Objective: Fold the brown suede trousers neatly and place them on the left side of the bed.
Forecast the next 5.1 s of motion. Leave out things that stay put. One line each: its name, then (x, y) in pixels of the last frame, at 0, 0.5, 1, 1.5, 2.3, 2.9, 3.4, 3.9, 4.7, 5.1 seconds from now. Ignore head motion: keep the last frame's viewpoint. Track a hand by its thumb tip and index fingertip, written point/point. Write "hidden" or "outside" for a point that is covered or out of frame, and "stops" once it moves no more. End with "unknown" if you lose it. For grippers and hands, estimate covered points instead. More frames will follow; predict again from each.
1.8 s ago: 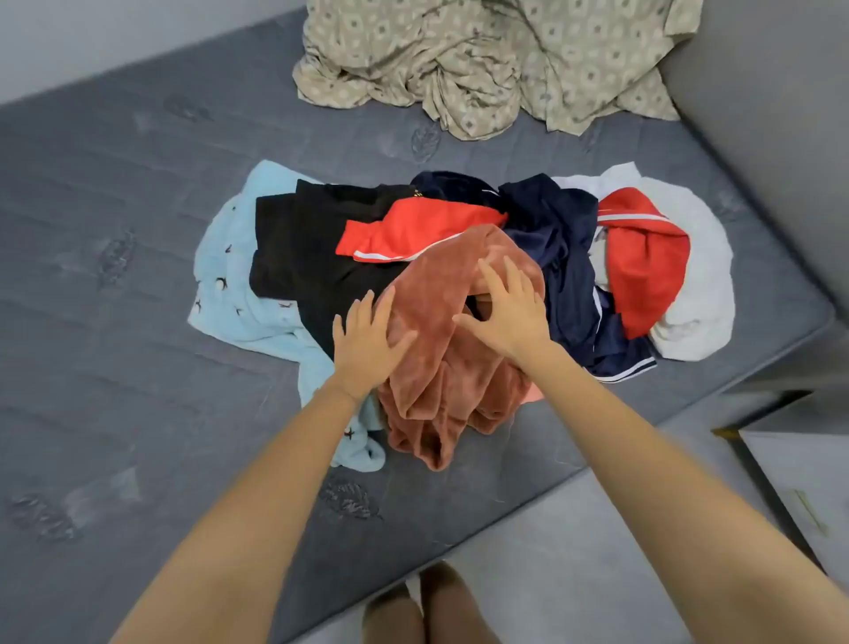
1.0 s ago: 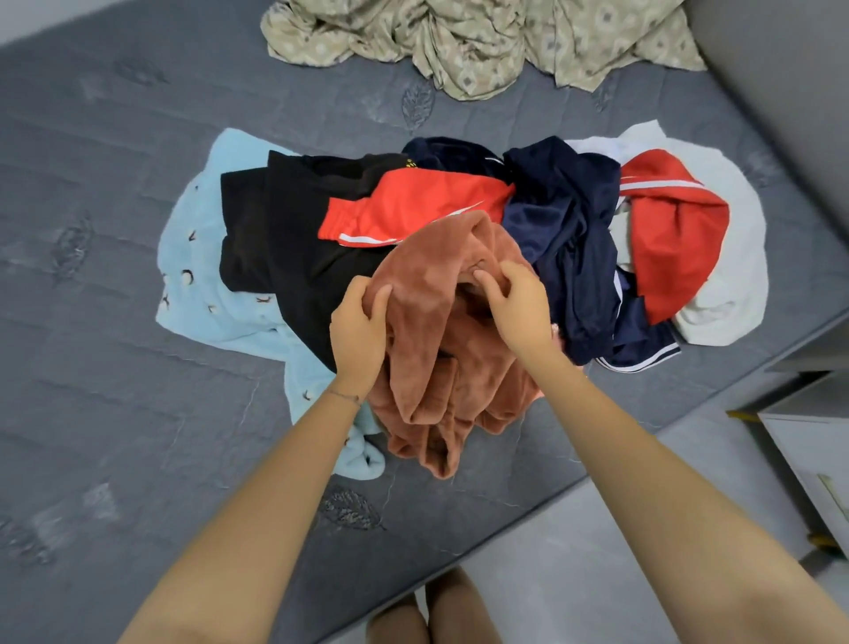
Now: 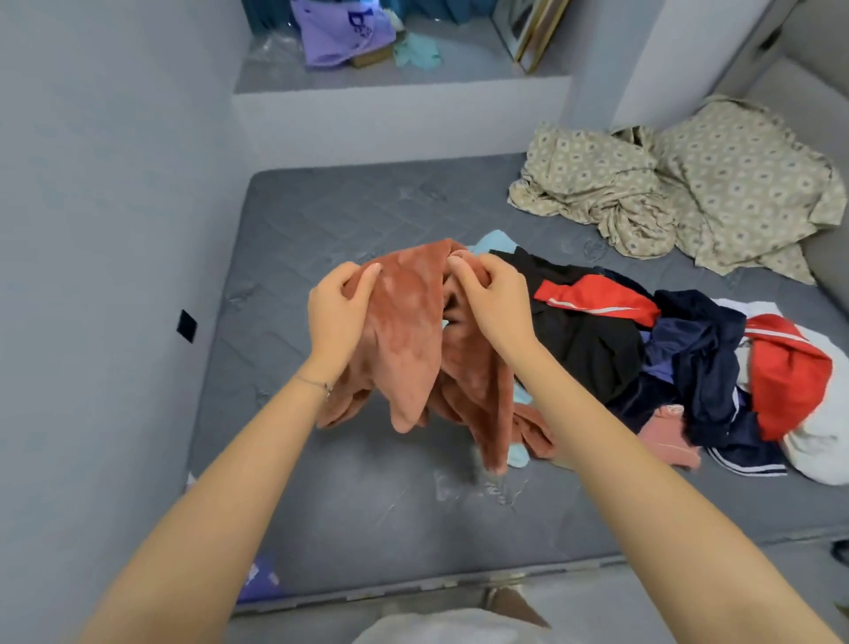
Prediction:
brown suede trousers: (418, 339) (317, 356) (274, 352) (214, 353) (235, 376) (316, 414) (321, 415) (311, 419) (332, 404) (338, 412)
left hand: (374, 266)/(364, 298) (274, 281)/(265, 321) (198, 279)/(189, 316) (130, 279)/(127, 319) (189, 333)/(186, 361) (290, 405)/(290, 397) (305, 452)/(278, 427) (281, 409)/(277, 417) (295, 449)/(258, 427) (277, 460)/(264, 434)
right hand: (454, 257)/(472, 290) (367, 272)/(381, 301) (312, 292)/(347, 309) (244, 260)/(263, 289) (280, 328)/(296, 352) (322, 397)/(339, 375) (312, 451)/(319, 411) (301, 392)/(321, 397) (316, 458)/(316, 414) (338, 450)/(327, 414)

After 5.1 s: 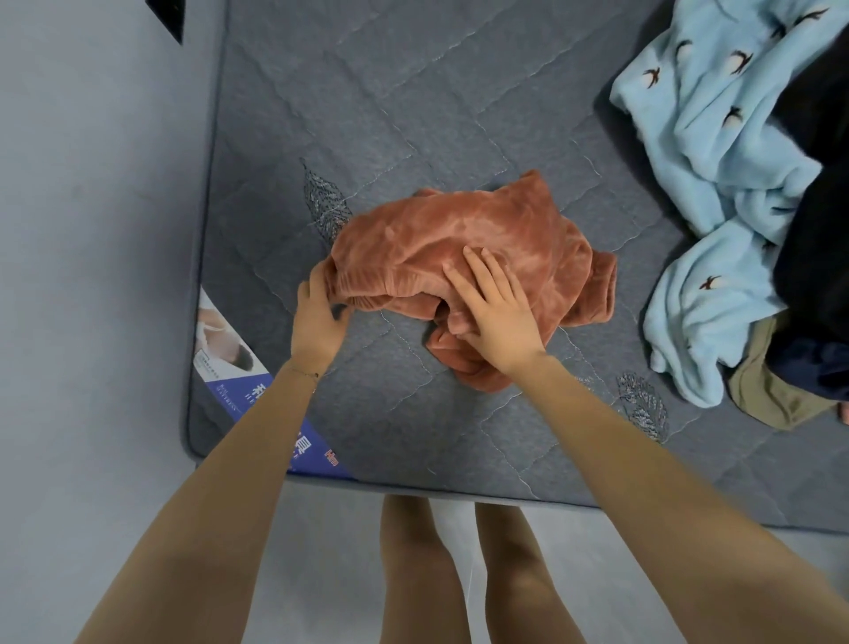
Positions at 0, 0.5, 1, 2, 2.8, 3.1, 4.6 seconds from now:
brown suede trousers: (464, 259) (469, 272) (568, 335) hidden hidden hidden hidden
left hand: (350, 310)/(330, 262) (403, 318)/(354, 251) (419, 327)/(389, 304) unknown
right hand: (458, 325)/(452, 263) (487, 264)/(487, 260) outside/(810, 68) unknown

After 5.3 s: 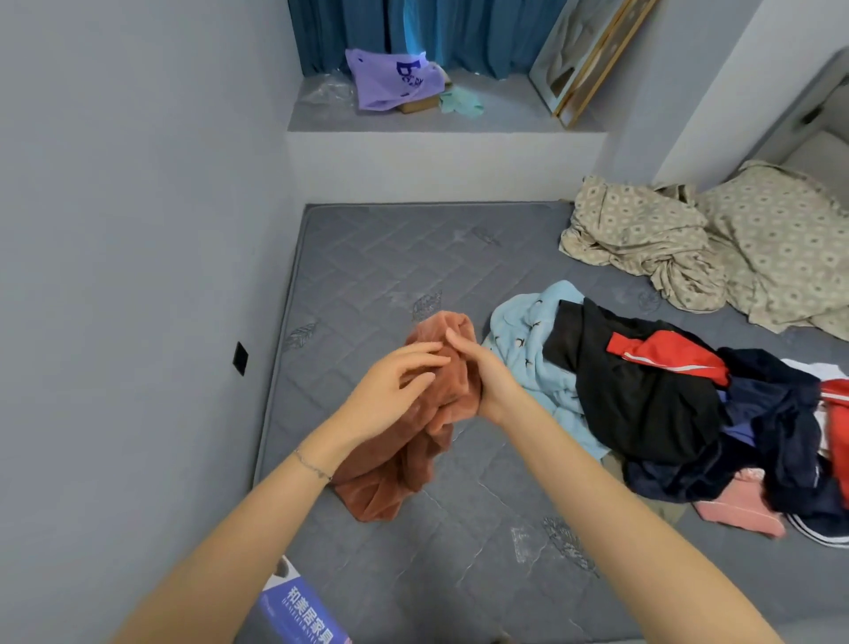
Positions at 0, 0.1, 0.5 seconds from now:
brown suede trousers: (414, 425) (417, 423) (452, 438)
left hand: (427, 375)/(448, 363) (426, 382)/(425, 371) (466, 396)/(457, 374)
right hand: (444, 330)/(430, 340) (441, 355)/(429, 356) (497, 418)/(489, 402)

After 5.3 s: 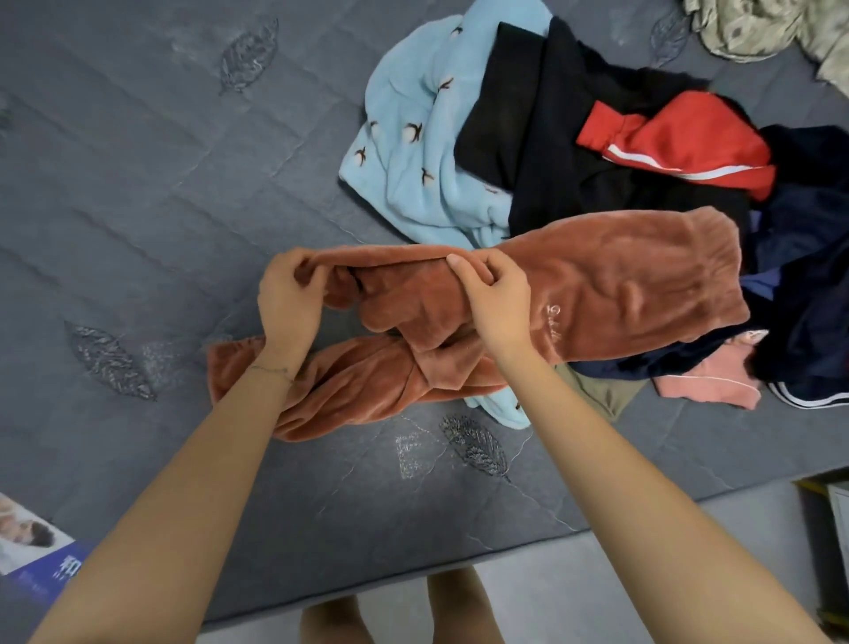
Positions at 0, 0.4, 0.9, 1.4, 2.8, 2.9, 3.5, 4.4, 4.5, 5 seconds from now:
brown suede trousers: (458, 325) (465, 304) (460, 321) (460, 327) (441, 336) (434, 334) (424, 329) (390, 346) (396, 343) (441, 333)
left hand: (323, 264)/(324, 274) (339, 174)/(342, 181) (313, 248)/(300, 218) (276, 400)/(270, 384) (216, 382)/(210, 378) (198, 369)/(197, 374) (178, 356)/(166, 348) (147, 356)/(125, 334) (180, 360)/(168, 334) (311, 360)/(311, 331)
right hand: (455, 254)/(459, 275) (447, 170)/(461, 201) (396, 232)/(411, 195) (343, 386)/(347, 350) (306, 332)/(327, 345) (307, 329)/(324, 343) (294, 314)/(311, 319) (246, 325)/(255, 323) (254, 334)/(267, 319) (361, 338)/(367, 300)

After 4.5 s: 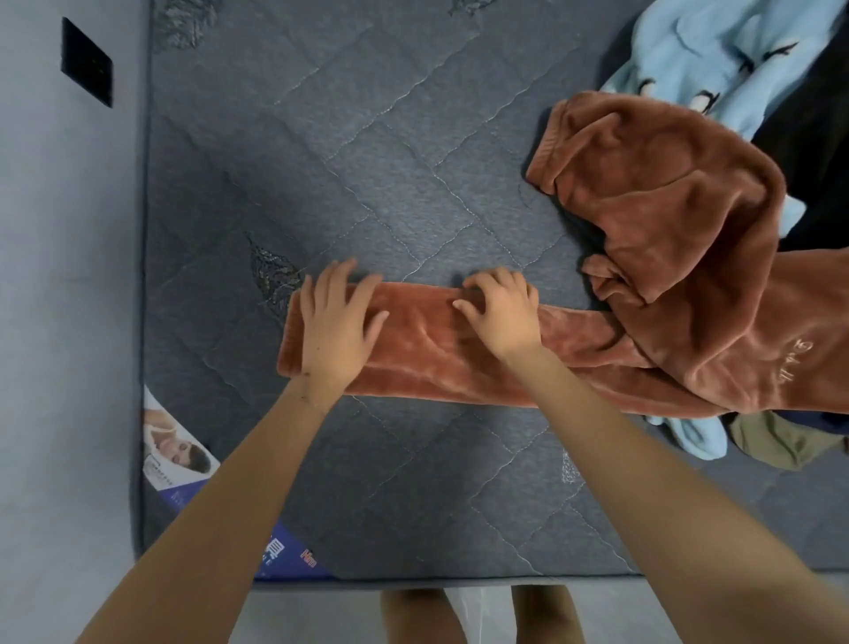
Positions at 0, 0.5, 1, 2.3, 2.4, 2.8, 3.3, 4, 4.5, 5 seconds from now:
brown suede trousers: (650, 348) (676, 343) (645, 358) (694, 321) (692, 325) (685, 324) (639, 331) (603, 331) (566, 338) (563, 342)
left hand: (381, 311)/(372, 279) (510, 340)/(511, 308) (586, 320)/(566, 307) (684, 174)/(657, 154) (679, 160)/(642, 154) (529, 176)/(540, 181) (377, 315)/(380, 316) (348, 263)/(320, 272) (271, 339)/(256, 345) (337, 343)/(325, 301)
right hand: (457, 298)/(467, 284) (567, 327)/(580, 286) (620, 327)/(632, 272) (704, 220)/(699, 217) (672, 237)/(668, 239) (566, 306)/(565, 312) (477, 368)/(484, 366) (444, 312)/(461, 268) (390, 338)/(409, 288) (391, 367)/(408, 314)

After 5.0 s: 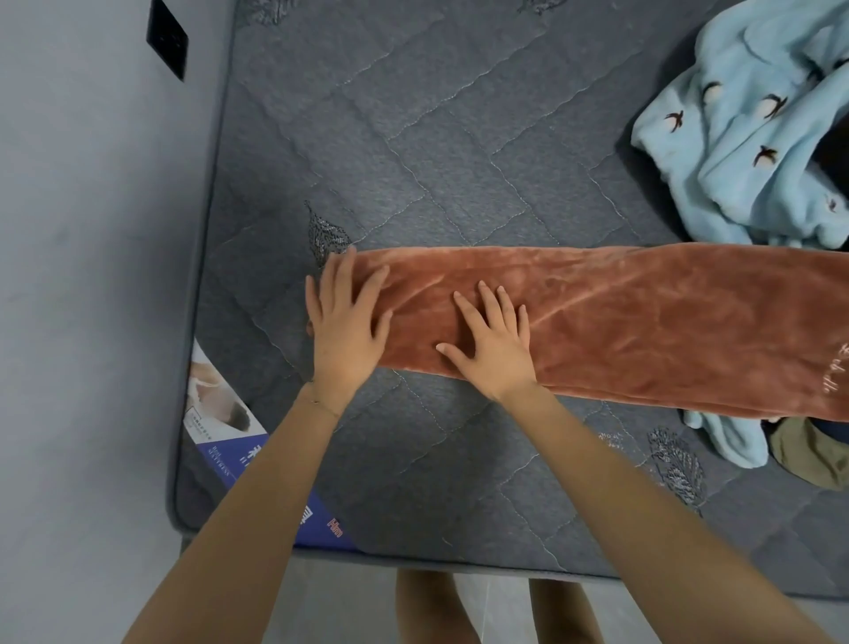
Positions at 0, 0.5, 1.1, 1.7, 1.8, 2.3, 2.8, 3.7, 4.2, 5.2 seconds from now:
brown suede trousers: (617, 325) (675, 323) (772, 339) (821, 328) (815, 328) outside (727, 339) (496, 312) (508, 313) (506, 309)
left hand: (388, 311)/(382, 269) (484, 321)/(480, 270) (781, 318)/(773, 264) outside outside outside (789, 318)/(714, 273) (361, 265)/(352, 272) (493, 324)/(499, 289) (667, 265)/(647, 262)
right hand: (439, 340)/(458, 291) (548, 313)/(578, 256) outside outside outside outside (804, 267)/(764, 295) (479, 328)/(500, 272) (560, 304)/(581, 266) (621, 335)/(642, 312)

